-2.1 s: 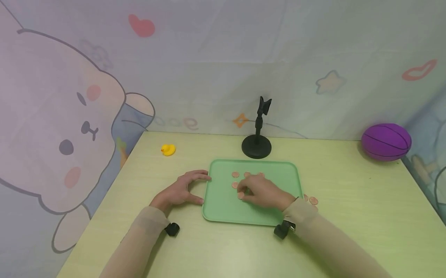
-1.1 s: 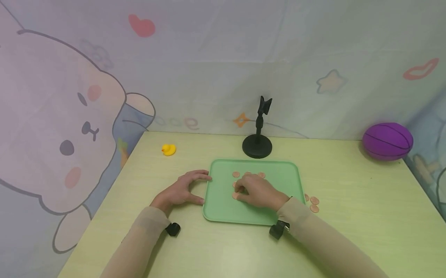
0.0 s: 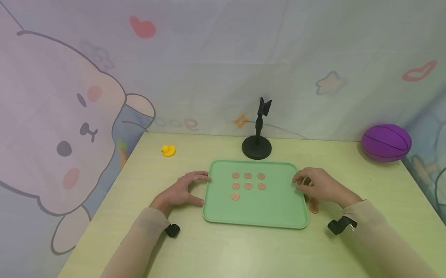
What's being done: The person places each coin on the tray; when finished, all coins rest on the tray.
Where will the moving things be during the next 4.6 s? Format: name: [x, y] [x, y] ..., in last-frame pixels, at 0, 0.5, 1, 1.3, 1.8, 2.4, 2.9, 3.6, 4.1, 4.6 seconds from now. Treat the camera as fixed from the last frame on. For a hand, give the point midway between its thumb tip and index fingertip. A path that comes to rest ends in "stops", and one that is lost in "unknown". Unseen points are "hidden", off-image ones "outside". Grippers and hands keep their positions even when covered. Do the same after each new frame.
right hand: [289, 183] [306, 196] [305, 198] [305, 197] [305, 197] [306, 197] [309, 196] stops

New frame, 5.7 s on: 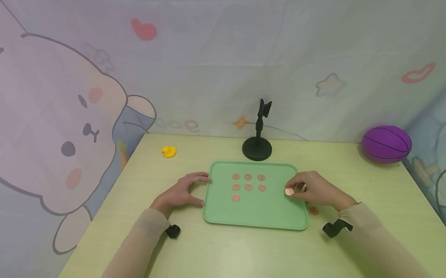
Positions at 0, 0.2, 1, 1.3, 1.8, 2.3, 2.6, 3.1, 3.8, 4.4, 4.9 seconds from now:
copper coin: [289, 192] [282, 193] [253, 199] [251, 199] stops
right hand: [282, 190] [276, 192] [251, 196] [247, 196] [246, 195] [246, 195] [247, 195] [252, 192] [275, 188] [299, 192] [299, 195]

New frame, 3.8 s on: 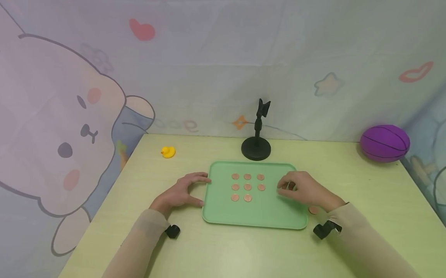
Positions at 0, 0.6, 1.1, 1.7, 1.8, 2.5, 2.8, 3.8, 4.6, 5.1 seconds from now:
right hand: [274, 188] [298, 191] [298, 195] [298, 195] [298, 195] [299, 196] [299, 195] [299, 195] [301, 194] [303, 192]

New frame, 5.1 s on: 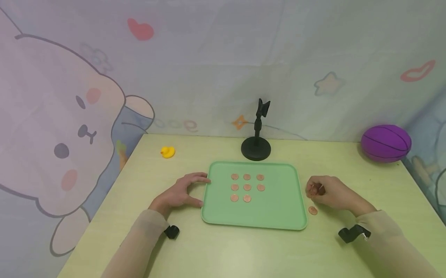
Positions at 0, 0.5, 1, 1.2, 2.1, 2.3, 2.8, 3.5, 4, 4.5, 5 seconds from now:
copper coin: [309, 195] [311, 195] [314, 192] [313, 188] [277, 194] [270, 196] [264, 199] stops
right hand: [302, 192] [302, 193] [305, 191] [304, 187] [271, 192] [265, 194] [260, 196] [258, 195] [259, 194] [281, 190] [300, 195]

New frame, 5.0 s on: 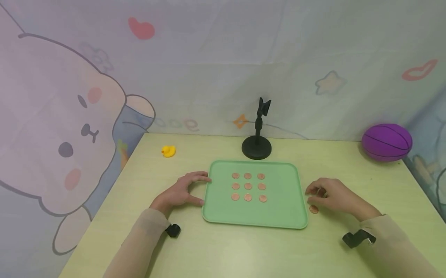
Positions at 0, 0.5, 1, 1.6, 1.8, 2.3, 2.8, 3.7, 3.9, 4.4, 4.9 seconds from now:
copper coin: [314, 209] [314, 209] [313, 208] [312, 208] [312, 208] [312, 207] [312, 205] [313, 202] [313, 202] [313, 202] [312, 197]
right hand: [301, 194] [303, 201] [304, 202] [304, 203] [304, 203] [305, 202] [303, 202] [303, 198] [303, 199] [303, 199] [303, 195]

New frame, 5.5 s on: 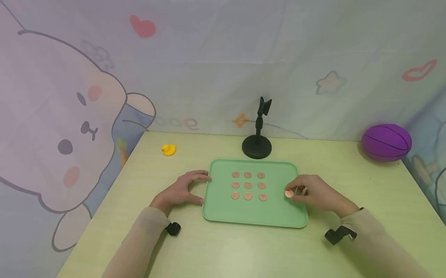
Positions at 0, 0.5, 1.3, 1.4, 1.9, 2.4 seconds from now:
copper coin: [289, 194] [257, 198] [239, 207] [238, 207] [236, 207] hidden
right hand: [282, 192] [253, 196] [237, 205] stops

